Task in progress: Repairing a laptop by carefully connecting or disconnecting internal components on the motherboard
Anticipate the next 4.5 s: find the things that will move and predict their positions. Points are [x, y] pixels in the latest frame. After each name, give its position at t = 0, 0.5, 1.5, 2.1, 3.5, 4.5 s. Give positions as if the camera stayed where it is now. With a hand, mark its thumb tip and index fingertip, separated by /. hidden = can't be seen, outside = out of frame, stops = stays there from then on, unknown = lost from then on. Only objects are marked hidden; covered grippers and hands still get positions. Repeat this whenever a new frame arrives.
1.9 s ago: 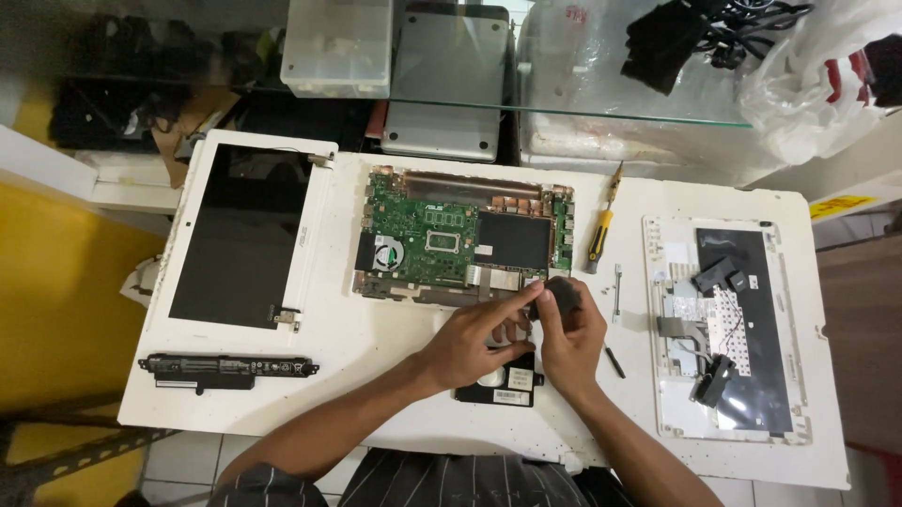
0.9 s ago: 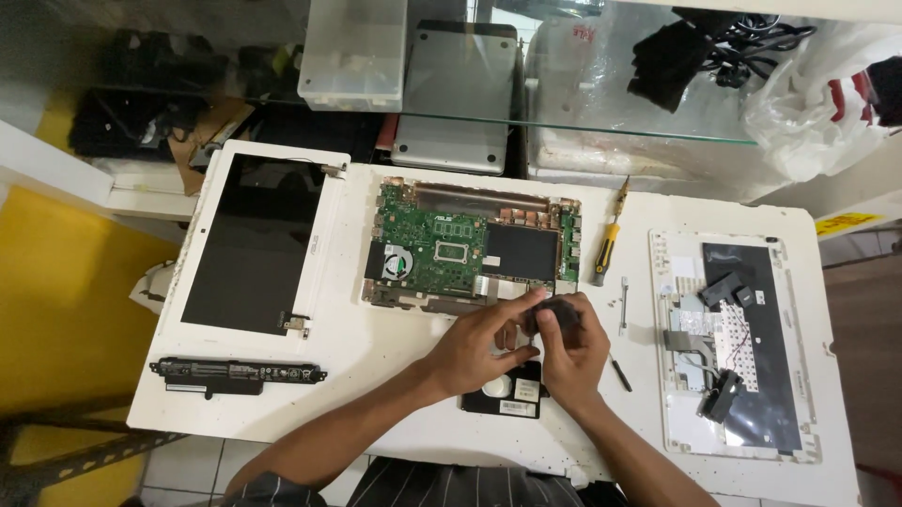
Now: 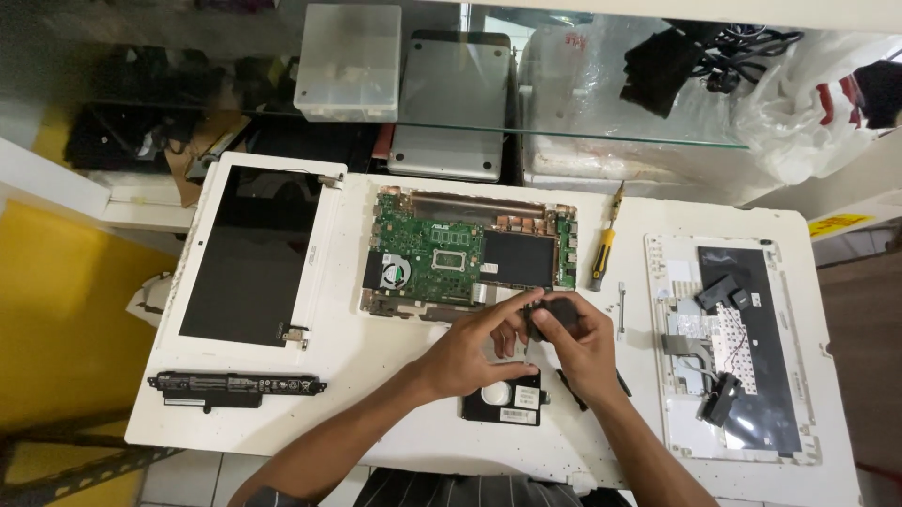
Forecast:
dark grey sanding block: [552, 315] [565, 308] [541, 322] [538, 325] stops
thin silver metal bracket: [527, 342] [533, 339] [517, 341] [513, 335] [513, 329] [516, 348]
right hand: [528, 312]/[529, 304] [550, 308]/[556, 300] [524, 328]/[536, 315] [516, 330]/[528, 313] [515, 340]/[527, 308] [527, 331]/[535, 319]

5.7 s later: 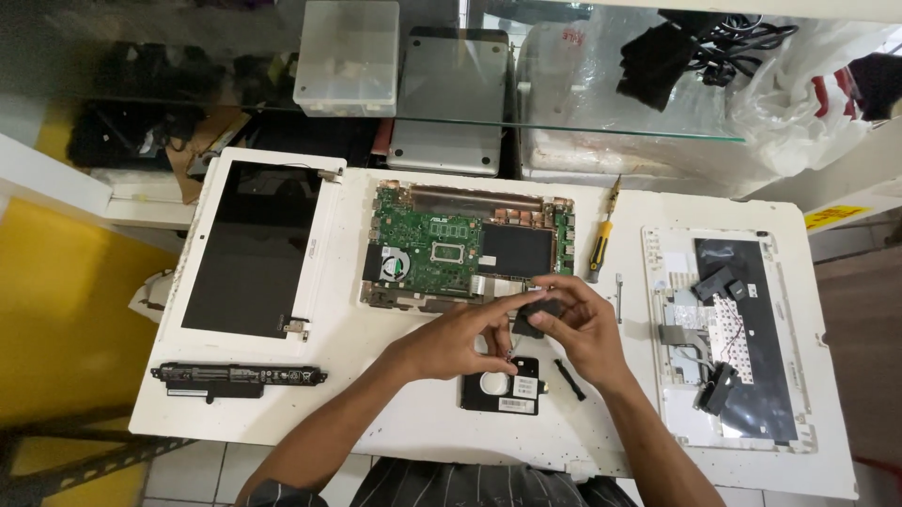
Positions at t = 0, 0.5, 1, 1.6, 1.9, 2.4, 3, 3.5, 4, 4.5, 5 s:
dark grey sanding block: [536, 317] [564, 300] [546, 300] [540, 298] [542, 293] [572, 285] [575, 287] [564, 292] [550, 307] [583, 283] [559, 290]
thin silver metal bracket: [516, 338] [535, 326] [536, 325] [531, 321] [534, 318] [540, 322] [540, 317] [539, 327] [524, 316] [530, 294] [527, 298]
left hand: [510, 373]/[537, 294] [533, 353]/[528, 327] [532, 338]/[544, 334] [529, 329]/[539, 344] [525, 330]/[541, 316] [529, 347]/[543, 330] [533, 348]/[543, 336] [534, 353]/[546, 345] [515, 338]/[531, 328] [513, 316]/[531, 317] [513, 317]/[525, 324]
right hand: [531, 317]/[537, 283] [558, 292]/[550, 286] [553, 294]/[544, 280] [546, 286]/[528, 278] [548, 287]/[537, 279] [580, 278]/[569, 277] [576, 282]/[573, 283] [569, 287]/[563, 290] [549, 296]/[549, 299] [593, 277]/[584, 270] [543, 289]/[548, 280]

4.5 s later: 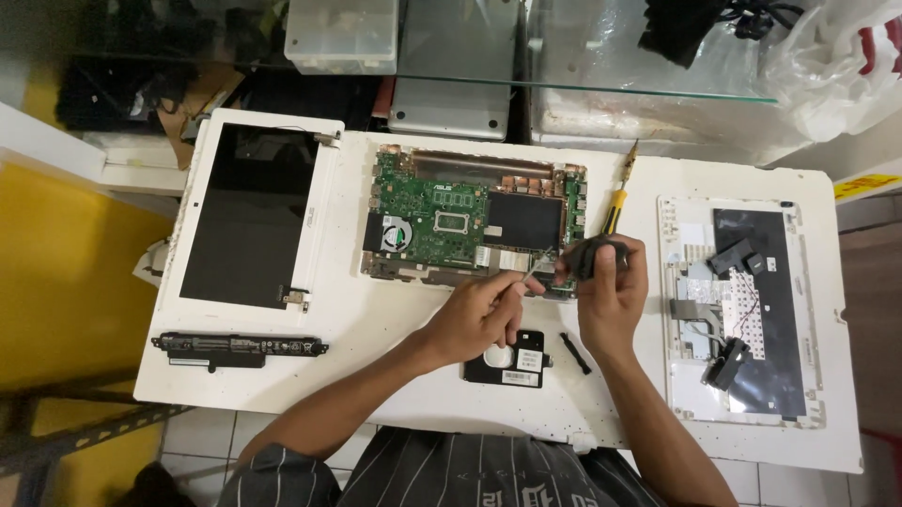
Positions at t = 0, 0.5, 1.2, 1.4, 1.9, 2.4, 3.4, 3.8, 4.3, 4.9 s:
dark grey sanding block: [595, 256] [569, 263] [575, 266] [573, 267] [571, 270] [598, 255] [602, 260] [565, 275] [594, 261] [573, 272]
thin silver metal bracket: [537, 268] [534, 271] [541, 274] [537, 274] [539, 278] [540, 278] [537, 274] [540, 277] [548, 289] [541, 279]
left hand: [518, 291]/[538, 292] [518, 292]/[532, 298] [521, 299]/[537, 292] [522, 295]/[534, 292] [525, 302]/[543, 295] [524, 306]/[541, 292] [520, 302]/[535, 293] [526, 304]/[538, 291] [532, 309]/[547, 293] [524, 301]/[539, 286]
right hand: [606, 250]/[596, 243] [552, 262]/[557, 252] [559, 261]/[563, 256] [556, 264]/[564, 256] [550, 263]/[541, 276] [586, 246]/[566, 257] [584, 251]/[575, 254] [550, 274]/[540, 276] [579, 259]/[570, 267] [562, 264]/[551, 275]

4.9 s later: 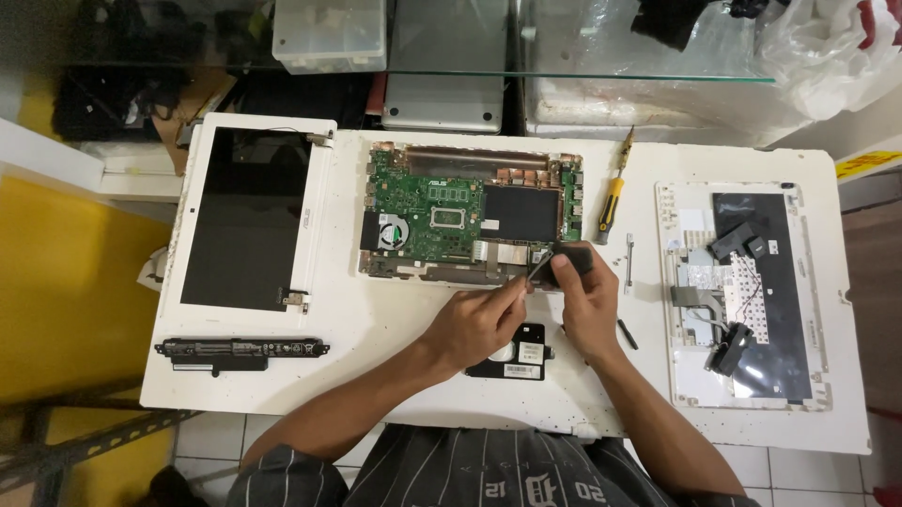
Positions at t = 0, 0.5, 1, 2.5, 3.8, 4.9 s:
thin silver metal bracket: [536, 270] [534, 270] [534, 269] [534, 272] [508, 236] [523, 268]
left hand: [519, 293]/[534, 277] [521, 292]/[534, 278] [522, 294]/[534, 284] [521, 302]/[531, 291] [487, 253]/[513, 269] [518, 283]/[519, 295]
right hand: [556, 255]/[546, 266] [555, 256]/[543, 272] [553, 258]/[544, 267] [555, 262]/[558, 283] [550, 254]/[551, 245] [546, 248]/[546, 251]

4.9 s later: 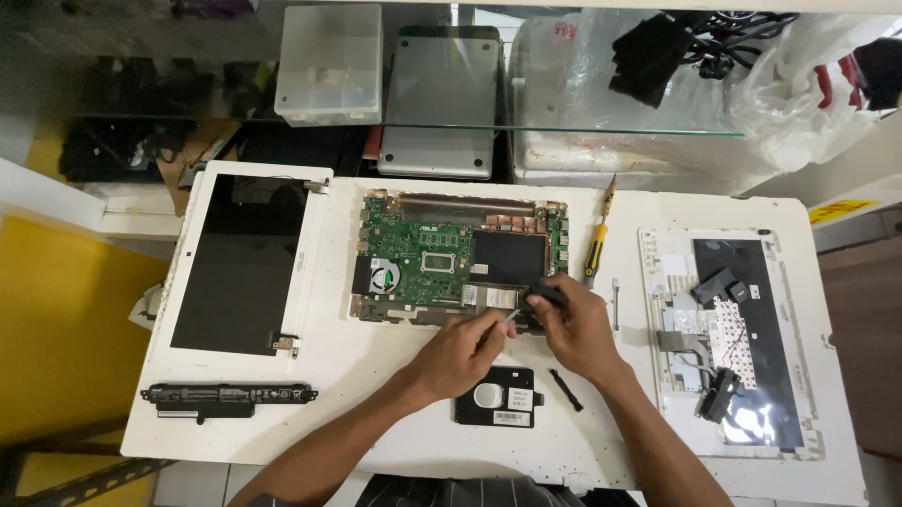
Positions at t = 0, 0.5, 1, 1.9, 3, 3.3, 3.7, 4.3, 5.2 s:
dark grey sanding block: [544, 299] [530, 316] [528, 304] [540, 316] [539, 311] [533, 305] [538, 315] [541, 319] [537, 309]
thin silver metal bracket: [510, 317] [473, 304] [473, 300] [479, 311] [486, 296] [491, 331] [505, 344] stops
left hand: [505, 332]/[507, 344] [485, 316]/[485, 297] [485, 300]/[494, 294] [487, 310]/[496, 308] [487, 309]/[485, 269] [505, 332]/[512, 298] [512, 343]/[505, 302] [513, 349]/[508, 353] [510, 346]/[509, 363]
right hand: [532, 297]/[533, 300] [515, 318]/[507, 320] [525, 301]/[516, 286] [516, 317]/[517, 301] [518, 313]/[517, 299] [522, 309]/[525, 290] [516, 309]/[513, 296] [522, 317]/[517, 308] [526, 308]/[517, 300]

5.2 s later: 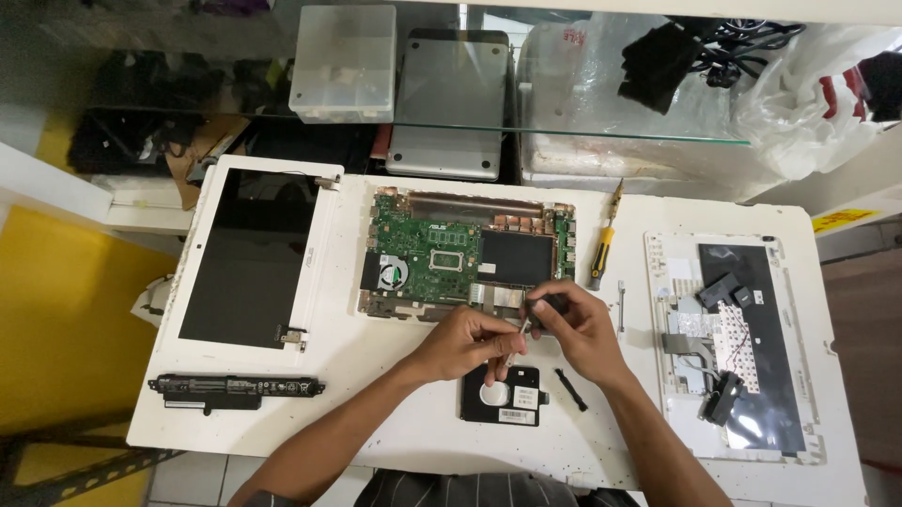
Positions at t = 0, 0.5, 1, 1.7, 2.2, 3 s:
dark grey sanding block: [547, 307] [548, 308] [557, 300] [551, 305] [547, 308] [575, 299]
thin silver metal bracket: [519, 339] [517, 348] [507, 322] [521, 339] [516, 341] [524, 346]
left hand: [520, 342]/[519, 359] [527, 344]/[523, 366] [507, 315]/[508, 338] [525, 339]/[519, 364] [518, 338]/[517, 362] [527, 358]/[519, 378]
right hand: [536, 305]/[527, 297] [534, 307]/[535, 295] [553, 301]/[548, 278] [529, 307]/[525, 326] [531, 313]/[527, 313] [558, 311]/[561, 301]

